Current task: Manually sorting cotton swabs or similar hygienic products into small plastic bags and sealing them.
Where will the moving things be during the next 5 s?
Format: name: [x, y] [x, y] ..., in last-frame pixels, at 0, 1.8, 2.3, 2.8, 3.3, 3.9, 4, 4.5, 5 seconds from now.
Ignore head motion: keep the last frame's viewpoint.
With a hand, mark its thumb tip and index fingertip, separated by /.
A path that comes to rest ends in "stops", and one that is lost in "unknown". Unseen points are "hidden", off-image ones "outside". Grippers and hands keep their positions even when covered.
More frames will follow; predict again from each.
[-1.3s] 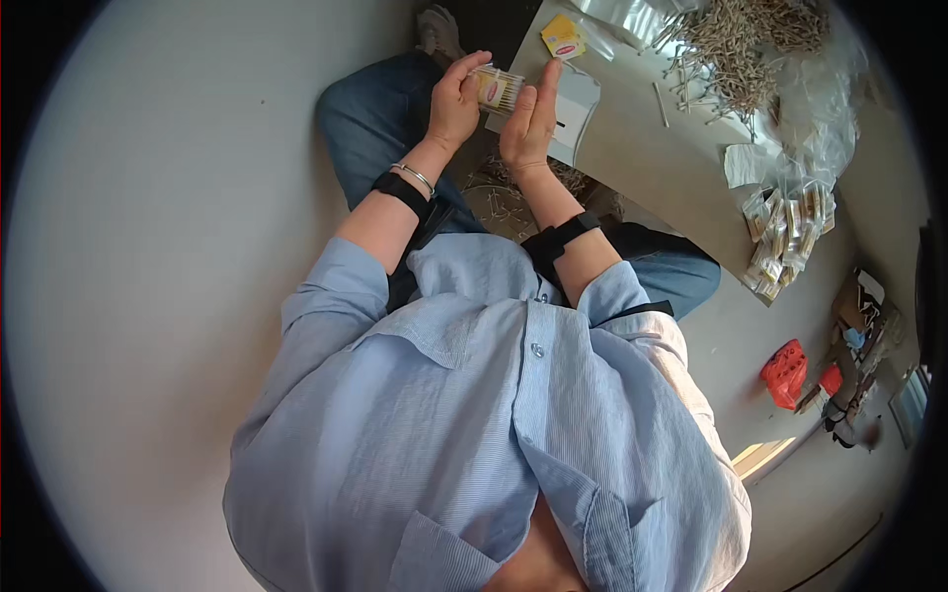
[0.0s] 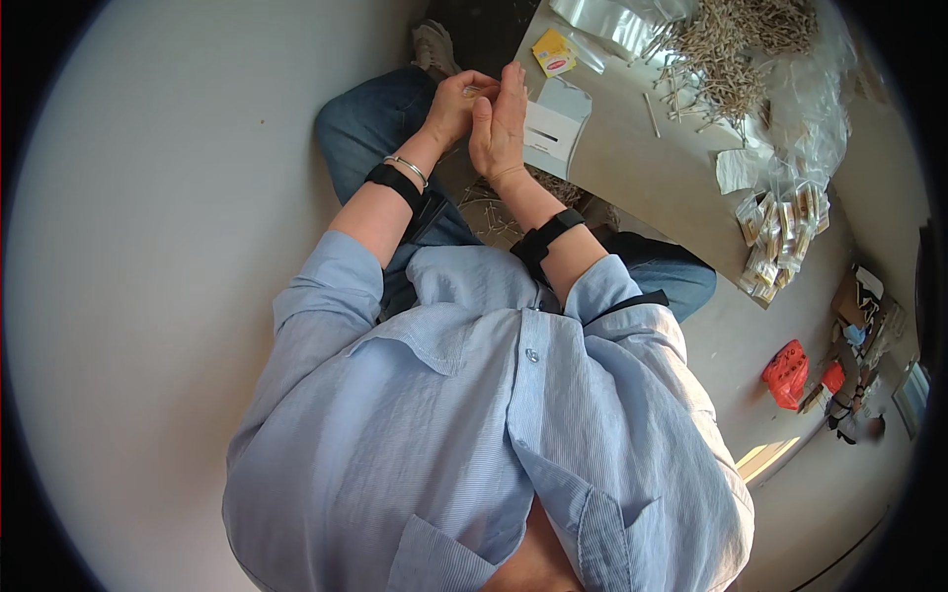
left hand: [498, 96]/[497, 90] [553, 151]/[574, 143] [543, 154]/[562, 148] [548, 160]/[565, 153] [522, 203]/[527, 194] [439, 94]/[477, 96] [437, 93]/[469, 95] [475, 96]/[484, 92] [462, 95]/[486, 90]
right hand: [478, 103]/[513, 69] [600, 134]/[598, 122] [564, 111]/[565, 96] [590, 112]/[591, 97] [476, 128]/[499, 73] [480, 147]/[514, 91] [479, 147]/[514, 92] [489, 147]/[521, 92] [493, 150]/[522, 92]

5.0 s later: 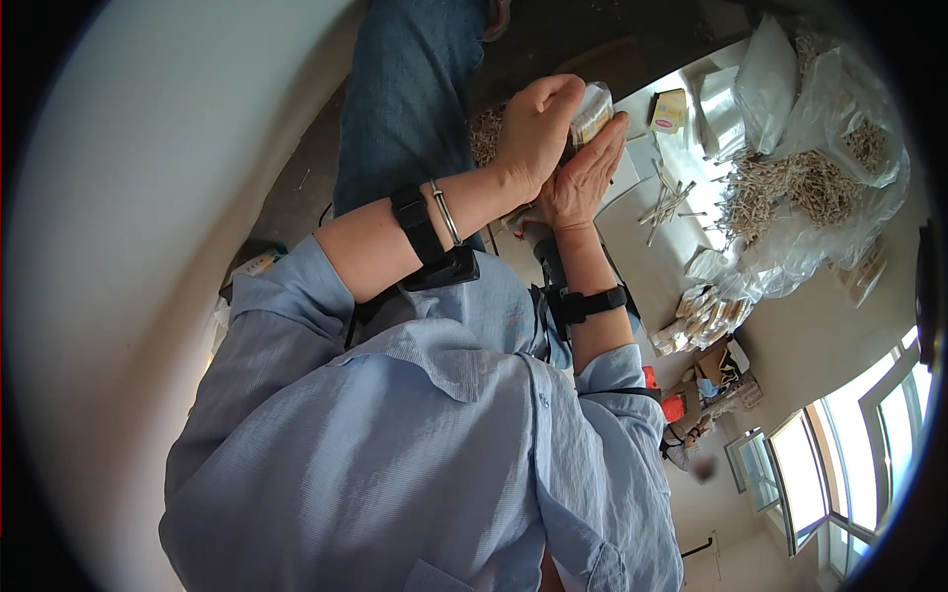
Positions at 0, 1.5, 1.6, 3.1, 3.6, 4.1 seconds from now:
clear swab bag with yellow label: [592, 115] [585, 117] [587, 117] [564, 90] stops
left hand: [572, 86]/[585, 90] [578, 74]/[581, 49] [580, 80]/[588, 54] [596, 177]/[604, 174] [598, 172]/[622, 149] [594, 176]/[601, 168]
right hand: [540, 146]/[618, 121] [608, 139]/[639, 118] [612, 135]/[639, 115] [642, 160]/[649, 157] [583, 205]/[592, 205] [630, 177]/[639, 183]

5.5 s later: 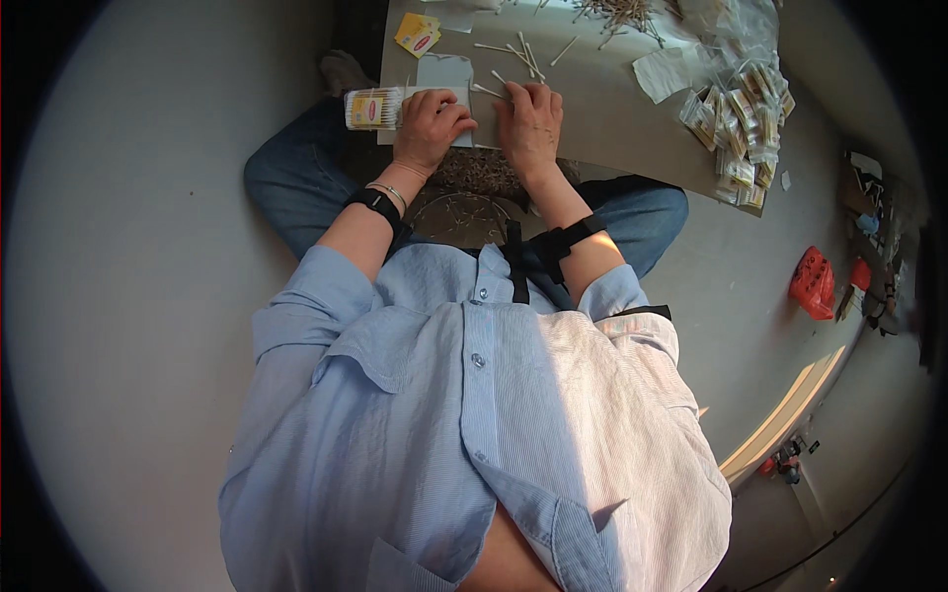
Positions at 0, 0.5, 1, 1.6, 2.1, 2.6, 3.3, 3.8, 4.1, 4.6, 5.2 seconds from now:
right hand: [500, 105]/[508, 87] [505, 84]/[510, 69] [519, 86]/[524, 82] [483, 84]/[485, 76] [542, 104]/[553, 92] [572, 36]/[575, 30] [518, 101]/[524, 95] [502, 94]/[508, 88] [503, 72]/[506, 73] [531, 38]/[532, 29] [532, 45]/[530, 39]

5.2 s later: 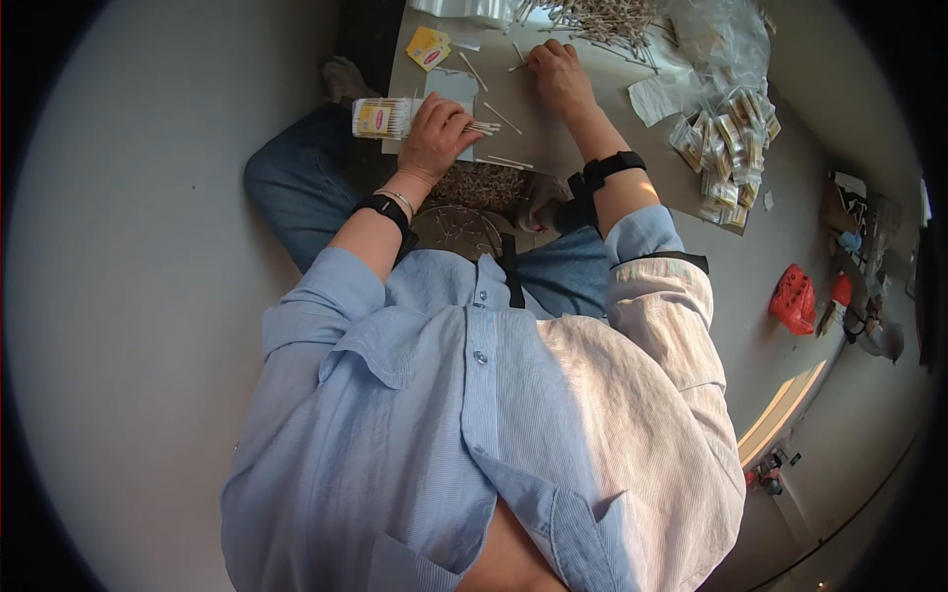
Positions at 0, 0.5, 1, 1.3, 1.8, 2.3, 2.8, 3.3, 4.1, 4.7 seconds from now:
left hand: [477, 136]/[469, 120] [481, 131]/[470, 118] [481, 132]/[470, 115] [480, 134]/[470, 116] [479, 133]/[468, 96] [478, 137]/[471, 111] [478, 142]/[470, 119] [479, 140]/[471, 118] [482, 134]/[460, 89] [479, 136]/[468, 102]
right hand: [533, 65]/[532, 60] [561, 172]/[557, 164] [514, 151]/[516, 135] [510, 113]/[511, 106] [479, 85]/[482, 77] [501, 64]/[509, 57] [529, 18]/[544, 23] [540, 45]/[549, 45] [533, 117]/[533, 101] [497, 118]/[495, 113]

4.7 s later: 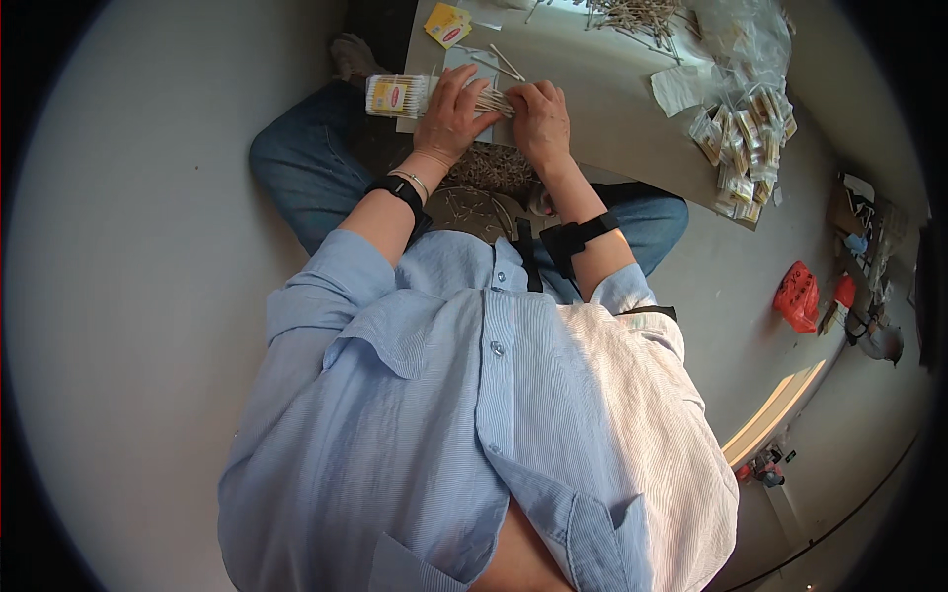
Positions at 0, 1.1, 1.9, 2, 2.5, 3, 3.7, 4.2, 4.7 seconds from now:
bunch of wooden cotton swabs: [493, 102] [495, 98] [484, 98] [483, 98] [463, 96] [469, 95] [469, 96] [470, 97] [475, 89]
left hand: [497, 117]/[487, 82] [496, 115]/[488, 84] [475, 96]/[473, 68] [462, 92]/[462, 64] [451, 104]/[442, 79] [461, 108]/[456, 88] [445, 120]/[444, 88] [446, 117]/[446, 88] [452, 116]/[447, 85]
right hand: [516, 100]/[514, 94] [547, 173]/[531, 150] [505, 95]/[516, 64] [500, 104]/[519, 69] [465, 132]/[481, 79] [473, 128]/[479, 76] [475, 146]/[487, 91] [464, 148]/[479, 93] [488, 113]/[494, 94]

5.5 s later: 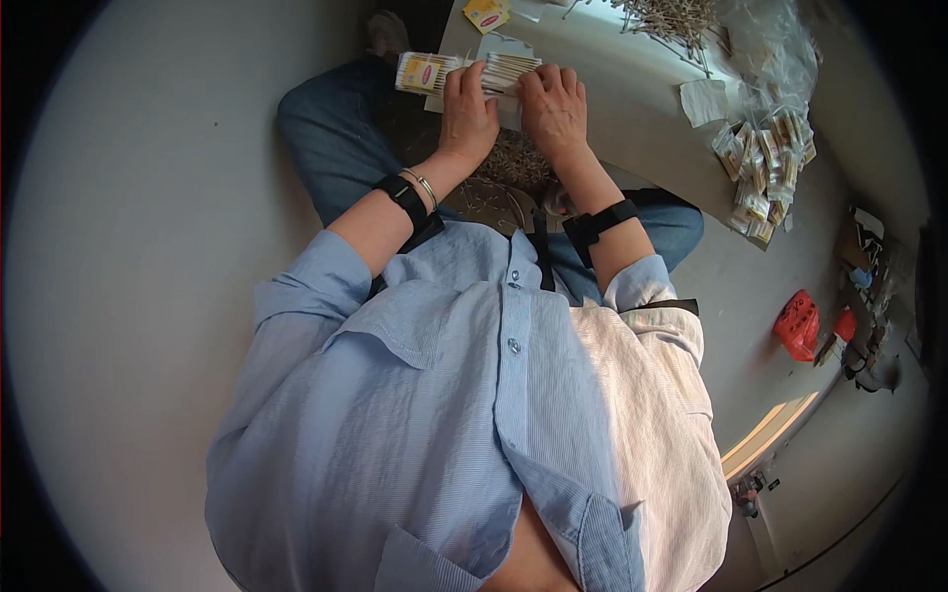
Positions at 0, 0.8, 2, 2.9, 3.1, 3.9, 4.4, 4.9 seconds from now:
left hand: [489, 101]/[484, 63] [486, 72]/[482, 40] [485, 69]/[481, 41] [484, 69]/[484, 42] [480, 67]/[480, 39] [471, 61]/[481, 39] [476, 74]/[477, 48] [476, 61]/[483, 37]
right hand: [524, 94]/[526, 82] [496, 116]/[515, 67] [512, 87]/[523, 59] [512, 88]/[529, 54] [533, 73]/[548, 46] [490, 116]/[519, 65] [483, 105]/[515, 61] [483, 109]/[513, 64]

